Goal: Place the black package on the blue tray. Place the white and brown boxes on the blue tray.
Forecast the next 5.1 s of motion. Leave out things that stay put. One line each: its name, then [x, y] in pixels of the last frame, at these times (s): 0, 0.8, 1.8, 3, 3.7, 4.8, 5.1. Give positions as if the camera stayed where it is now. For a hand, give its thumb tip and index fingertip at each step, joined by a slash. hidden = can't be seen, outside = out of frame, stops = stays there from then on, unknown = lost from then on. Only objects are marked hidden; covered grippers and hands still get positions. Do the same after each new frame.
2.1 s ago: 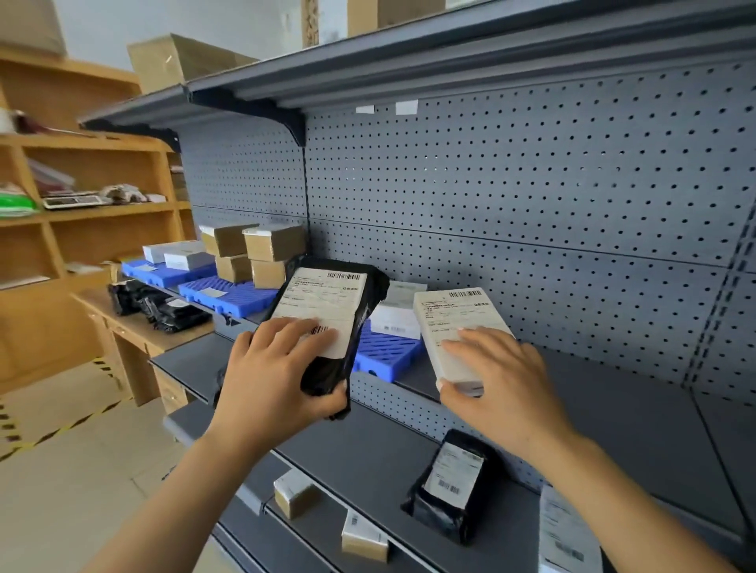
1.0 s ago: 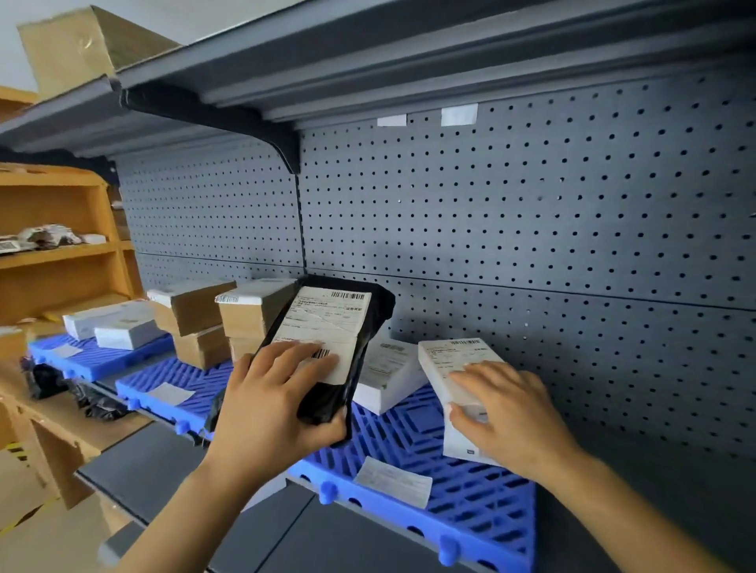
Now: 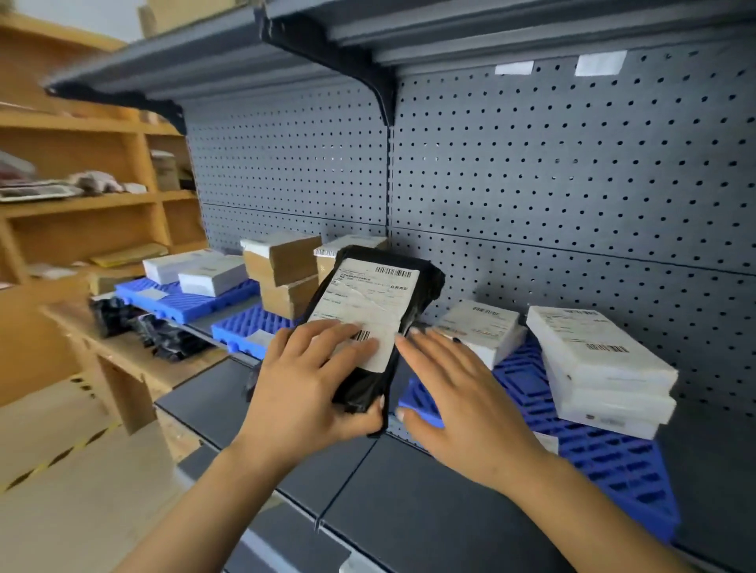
large black package with label: [366, 317] [180, 317] [391, 281] outside outside outside outside
left hand: [384, 397]/[372, 343] [176, 381]/[166, 338] [366, 360]/[367, 303] outside unknown
right hand: [402, 403]/[400, 333] [192, 393]/[193, 327] [368, 379]/[381, 293] outside unknown

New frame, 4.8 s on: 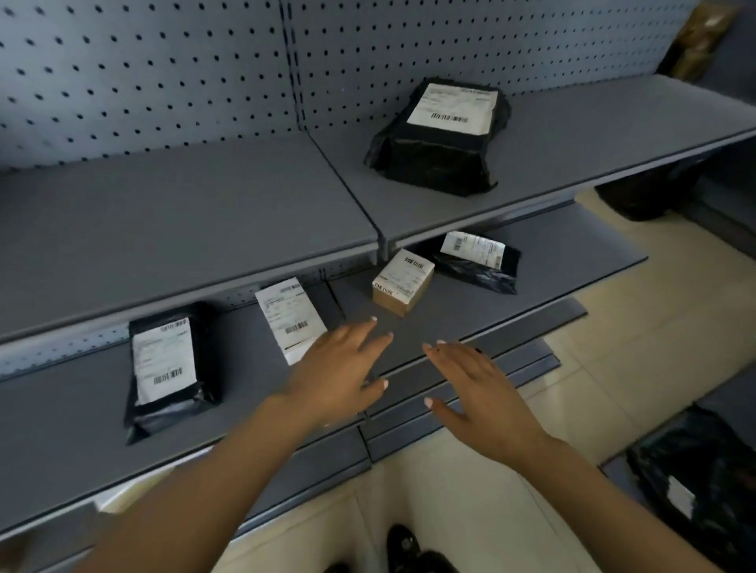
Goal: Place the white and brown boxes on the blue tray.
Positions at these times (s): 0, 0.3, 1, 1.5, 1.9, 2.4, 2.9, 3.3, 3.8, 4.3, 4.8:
thick white box with label: [291, 319] [291, 319] [291, 319] [291, 319] [291, 319] [309, 330] [285, 374] [160, 505] hidden hidden hidden
small brown box with label: [403, 281] [403, 281] [403, 281] [402, 300] [401, 302] [404, 305] [381, 336] [292, 437] outside hidden hidden
left hand: [391, 375]/[393, 324] [368, 380]/[357, 340] [361, 389]/[329, 358] [336, 365]/[306, 331] [338, 362]/[312, 324] [348, 348]/[318, 317] [315, 391]/[297, 373] [217, 522]/[188, 492] unknown
right hand: [428, 396]/[426, 346] [422, 374]/[417, 334] [375, 313]/[369, 275] [396, 345]/[385, 325] [390, 337]/[383, 320] [389, 342]/[386, 327] [384, 382]/[373, 367] [298, 487]/[281, 468] outside unknown

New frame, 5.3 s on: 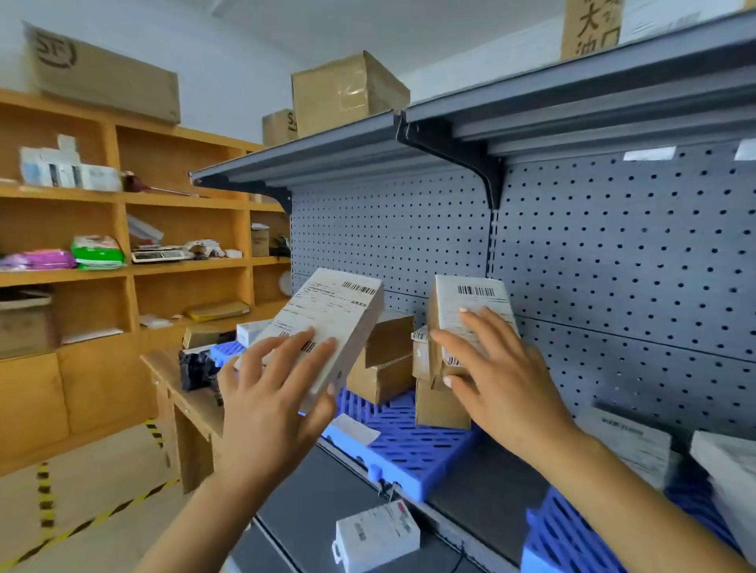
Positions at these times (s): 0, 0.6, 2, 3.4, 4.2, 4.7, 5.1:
thick white box with label: [321, 333] [345, 290] [603, 409] [386, 384] [267, 342] [278, 327] [295, 327]
small brown box with label: [470, 328] [451, 305] [436, 307] stops
left hand: [330, 385]/[327, 341] [326, 310]/[335, 283] [598, 454]/[610, 417] [328, 423]/[347, 391] [209, 354]/[224, 336] [238, 327]/[249, 317] [246, 319]/[264, 313]
right hand: [448, 383]/[438, 333] [419, 327]/[414, 280] outside [362, 426]/[384, 385] [229, 350]/[248, 331] [264, 340]/[281, 325] [265, 340]/[283, 325]

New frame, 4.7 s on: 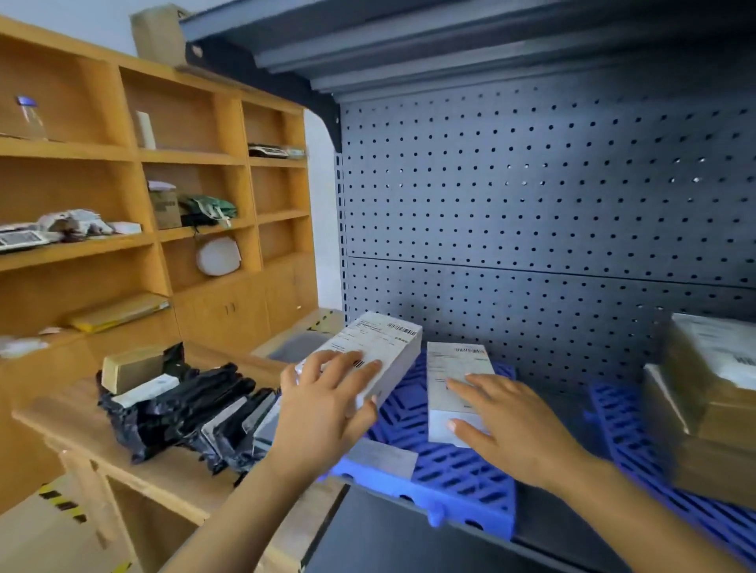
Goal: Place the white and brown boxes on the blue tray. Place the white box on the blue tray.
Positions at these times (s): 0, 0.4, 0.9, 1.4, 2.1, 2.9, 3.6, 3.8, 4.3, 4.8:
thick white box with label: [366, 357] [382, 348] [378, 336] stops
left hand: [374, 397]/[377, 366] [367, 371]/[376, 346] [486, 393]/[499, 339] outside outside outside outside outside outside outside
right hand: [448, 416]/[444, 369] [431, 408]/[438, 367] [564, 458]/[597, 410] outside outside outside unknown

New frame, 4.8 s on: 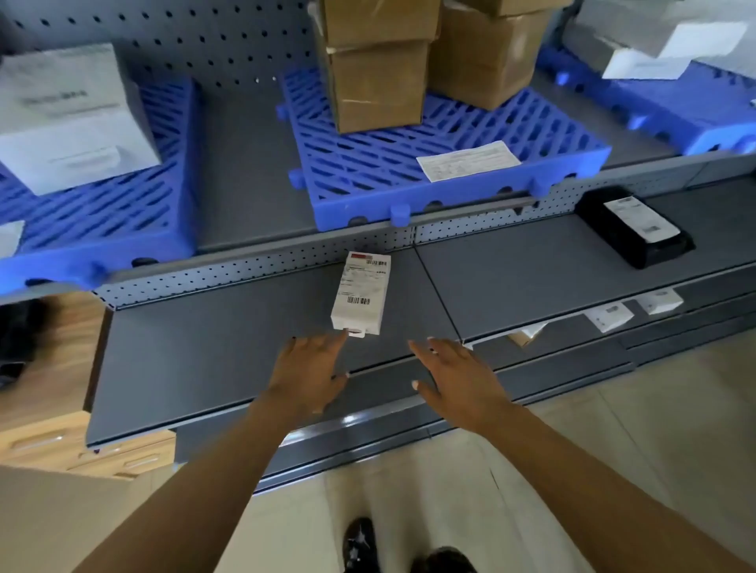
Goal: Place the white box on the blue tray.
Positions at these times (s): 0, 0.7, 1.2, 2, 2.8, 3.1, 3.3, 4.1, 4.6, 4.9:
white box with red stripe and hang tab: [361, 293] [362, 293] [364, 313] [230, 513] outside outside outside outside outside outside
left hand: [348, 369]/[345, 323] [350, 334]/[344, 293] [364, 365]/[353, 323] outside/[186, 572] unknown
right hand: [413, 377]/[411, 334] [372, 333]/[369, 294] [392, 347]/[377, 308] outside/[255, 550] unknown

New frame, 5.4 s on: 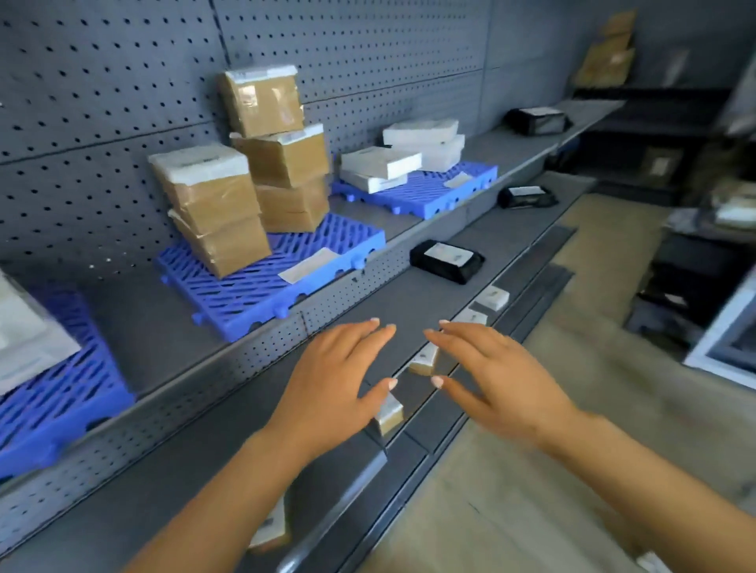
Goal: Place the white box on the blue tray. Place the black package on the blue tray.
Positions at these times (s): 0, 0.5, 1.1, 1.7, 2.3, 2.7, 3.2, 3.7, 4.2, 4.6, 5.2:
left hand: [389, 380]/[386, 329] [578, 296]/[566, 266] [627, 245]/[619, 227] [612, 204]/[601, 193] [612, 144]/[597, 137] [577, 122]/[563, 116] [571, 109]/[547, 109] [584, 121]/[567, 120] [599, 170]/[581, 169] [597, 210]/[576, 216] [529, 289]/[511, 288]
right hand: [432, 378]/[424, 338] [601, 305]/[592, 282] [653, 247]/[649, 231] [632, 207]/[624, 202] [628, 150]/[619, 146] [594, 128]/[584, 122] [581, 120]/[567, 116] [596, 119]/[577, 116] [605, 156]/[584, 157] [599, 201]/[577, 208] [531, 282]/[514, 277]

